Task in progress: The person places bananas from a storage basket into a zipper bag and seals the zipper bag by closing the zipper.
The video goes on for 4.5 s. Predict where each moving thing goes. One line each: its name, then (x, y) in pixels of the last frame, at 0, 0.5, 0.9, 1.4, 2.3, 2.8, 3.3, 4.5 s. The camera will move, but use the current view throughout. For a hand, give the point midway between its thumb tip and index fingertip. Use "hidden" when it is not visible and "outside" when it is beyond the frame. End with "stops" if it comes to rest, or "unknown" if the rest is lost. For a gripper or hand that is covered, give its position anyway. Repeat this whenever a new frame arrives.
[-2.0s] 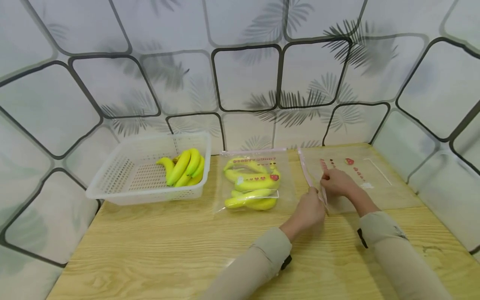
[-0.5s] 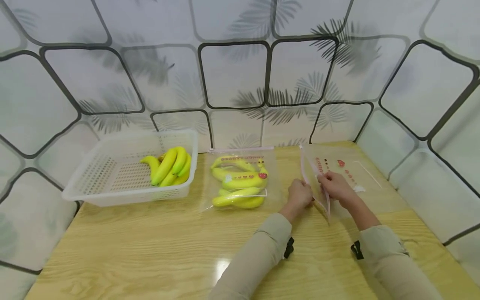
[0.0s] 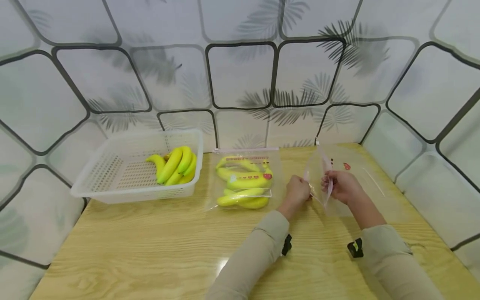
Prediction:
clear zipper bag: (349, 182) (336, 179) (310, 178) (280, 181) (275, 180) (275, 181) (270, 185) (266, 185)
left hand: (305, 185) (296, 169) (275, 163) (245, 169) (237, 170) (237, 172) (228, 173) (223, 169)
right hand: (324, 172) (322, 164) (301, 160) (277, 165) (261, 165) (264, 165) (273, 165) (271, 151)

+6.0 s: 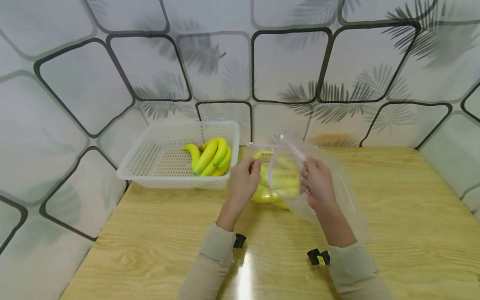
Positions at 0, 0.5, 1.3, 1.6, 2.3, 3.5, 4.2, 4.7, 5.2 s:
clear zipper bag: (317, 187) (324, 190) (324, 192) (324, 192) (327, 191) (322, 183) (320, 183) (314, 186) (316, 183)
bunch of yellow bananas: (212, 155) (212, 155) (217, 153) (217, 150) (215, 133) (269, 186) (271, 181) (275, 178) (280, 178)
left hand: (259, 164) (217, 145) (216, 148) (214, 145) (212, 141) (253, 191) (259, 187) (265, 182) (258, 174)

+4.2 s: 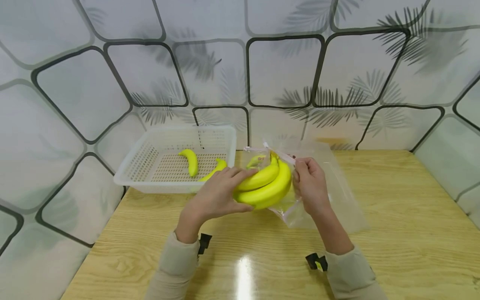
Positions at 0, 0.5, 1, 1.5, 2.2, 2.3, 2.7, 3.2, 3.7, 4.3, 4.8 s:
clear zipper bag: (315, 187) (309, 189) (310, 187) (310, 188) (310, 189) (310, 189) (308, 189) (308, 189) (308, 189) (308, 189) (317, 175)
bunch of yellow bananas: (265, 185) (269, 182) (274, 182) (274, 182) (278, 184) (278, 184) (281, 182) (286, 184) (289, 184) (294, 188) (316, 183)
left hand: (255, 190) (260, 185) (254, 178) (254, 179) (264, 183) (265, 184) (270, 181) (275, 186) (278, 193) (258, 185) (274, 167)
right hand: (297, 164) (300, 162) (302, 161) (301, 160) (305, 160) (305, 159) (304, 161) (309, 159) (311, 158) (317, 157) (337, 142)

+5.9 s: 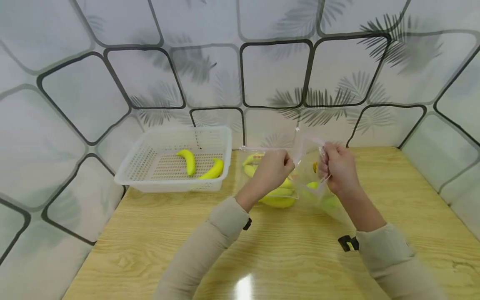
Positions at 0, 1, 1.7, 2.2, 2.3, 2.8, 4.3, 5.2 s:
clear zipper bag: (321, 179) (310, 188) stops
single yellow banana: (215, 171) (215, 171) (215, 171) (215, 170) (215, 170) (216, 170) (218, 139) (259, 177)
left hand: (284, 165) (262, 182) (258, 181) (234, 159) (224, 154) (210, 174) (219, 145) (250, 182)
right hand: (325, 148) (309, 160) (303, 162) stops

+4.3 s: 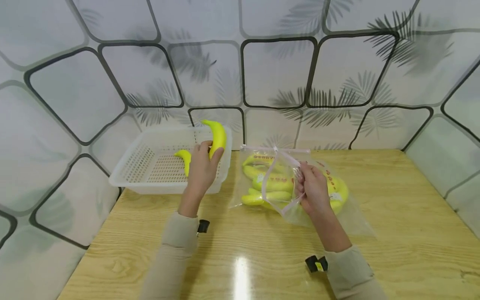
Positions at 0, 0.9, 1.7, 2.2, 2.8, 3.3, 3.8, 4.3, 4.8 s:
single yellow banana: (217, 139) (260, 180) (270, 179) (273, 179) (274, 179) (275, 181) (276, 186) (277, 184) (280, 184)
left hand: (218, 146) (250, 185) (259, 184) (264, 186) (260, 188) stops

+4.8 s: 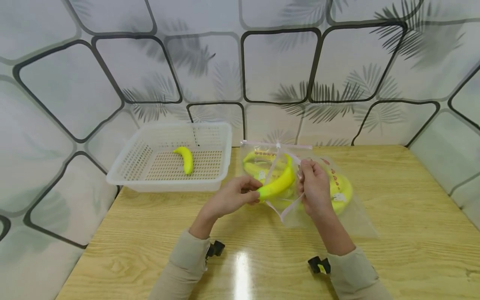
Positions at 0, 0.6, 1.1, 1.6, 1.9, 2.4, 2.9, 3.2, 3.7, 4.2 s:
clear zipper bag: (319, 189) (317, 188) (317, 188) (317, 188) (318, 187) (341, 181) (333, 186) (319, 190) (311, 189) (306, 190)
bunch of yellow bananas: (337, 193) (339, 192) (339, 192) (340, 192) (332, 198) (340, 202) (339, 205) (327, 208) (323, 208) (318, 210)
single yellow banana: (282, 182) (289, 178) (291, 179) (294, 184) (298, 182) (330, 185) (331, 191) (320, 193) (312, 194) (302, 202)
left hand: (262, 191) (266, 187) (271, 184) (271, 182) (276, 178) (309, 164) (293, 174) (275, 183) (268, 182) (268, 180)
right hand: (302, 164) (311, 162) (312, 161) (314, 159) (322, 156) (375, 149) (367, 149) (348, 150) (335, 154) (326, 153)

